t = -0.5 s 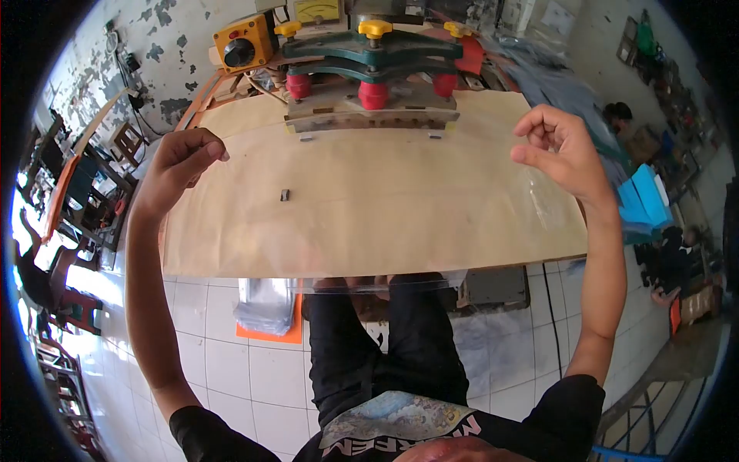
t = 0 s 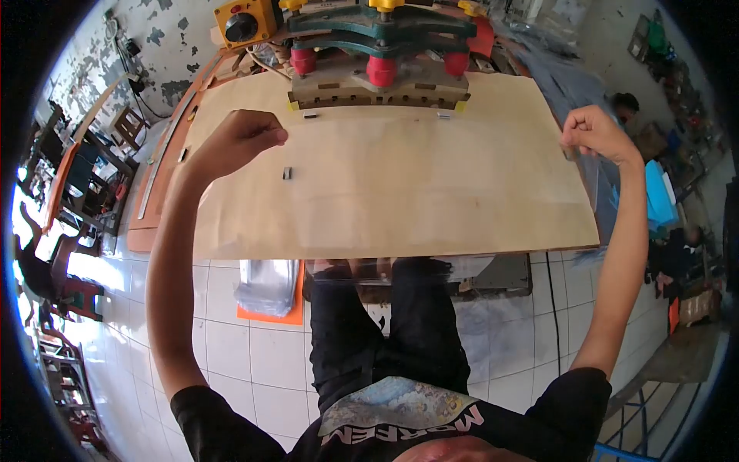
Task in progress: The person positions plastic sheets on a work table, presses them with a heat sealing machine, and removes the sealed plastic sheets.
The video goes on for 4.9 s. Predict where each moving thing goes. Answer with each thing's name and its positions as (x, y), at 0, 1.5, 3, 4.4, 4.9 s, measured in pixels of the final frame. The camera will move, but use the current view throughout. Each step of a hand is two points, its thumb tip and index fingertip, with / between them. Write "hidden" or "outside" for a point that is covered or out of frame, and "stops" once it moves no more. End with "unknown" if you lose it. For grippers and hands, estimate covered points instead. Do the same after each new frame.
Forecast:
large clear plastic sheet: (404, 202) (362, 208) (401, 205) (602, 136) (574, 89)
left hand: (281, 136)/(274, 143) (362, 216)/(358, 184) (381, 251)/(414, 226) (347, 196)/(307, 146) (353, 188)/(302, 146)
right hand: (562, 137)/(569, 140) (465, 205)/(466, 160) (473, 212)/(477, 177) (644, 146)/(639, 144) (609, 110)/(606, 109)

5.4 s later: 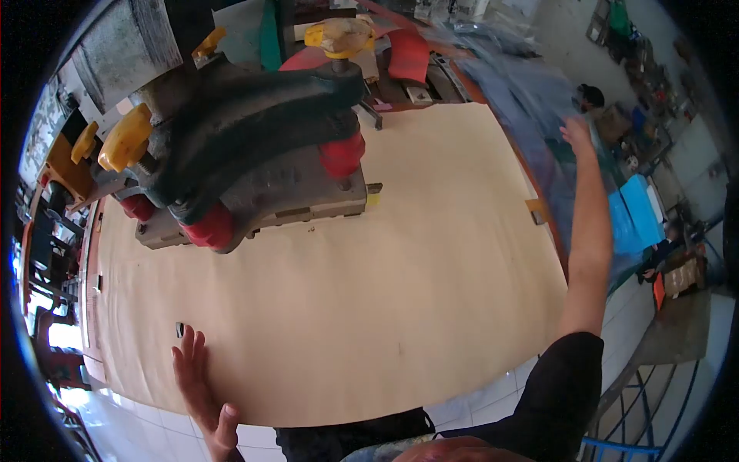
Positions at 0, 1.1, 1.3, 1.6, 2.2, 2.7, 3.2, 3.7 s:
clear plastic sheet: hidden (570, 194) (573, 185) (578, 186) (588, 196) (591, 171) (587, 251) (339, 406)
left hand: (231, 406)/(171, 340) (229, 414)/(185, 370) (231, 414)/(190, 372) (235, 412)/(200, 373) (236, 410)/(210, 375) (240, 407)/(218, 377) (238, 404)/(216, 374) outside
right hand: (567, 114)/(569, 115) (604, 267)/(612, 245) (619, 252)/(618, 248) (622, 243)/(620, 241) (666, 220)/(666, 211) (664, 163)/(666, 162) (687, 251)/(692, 233) outside

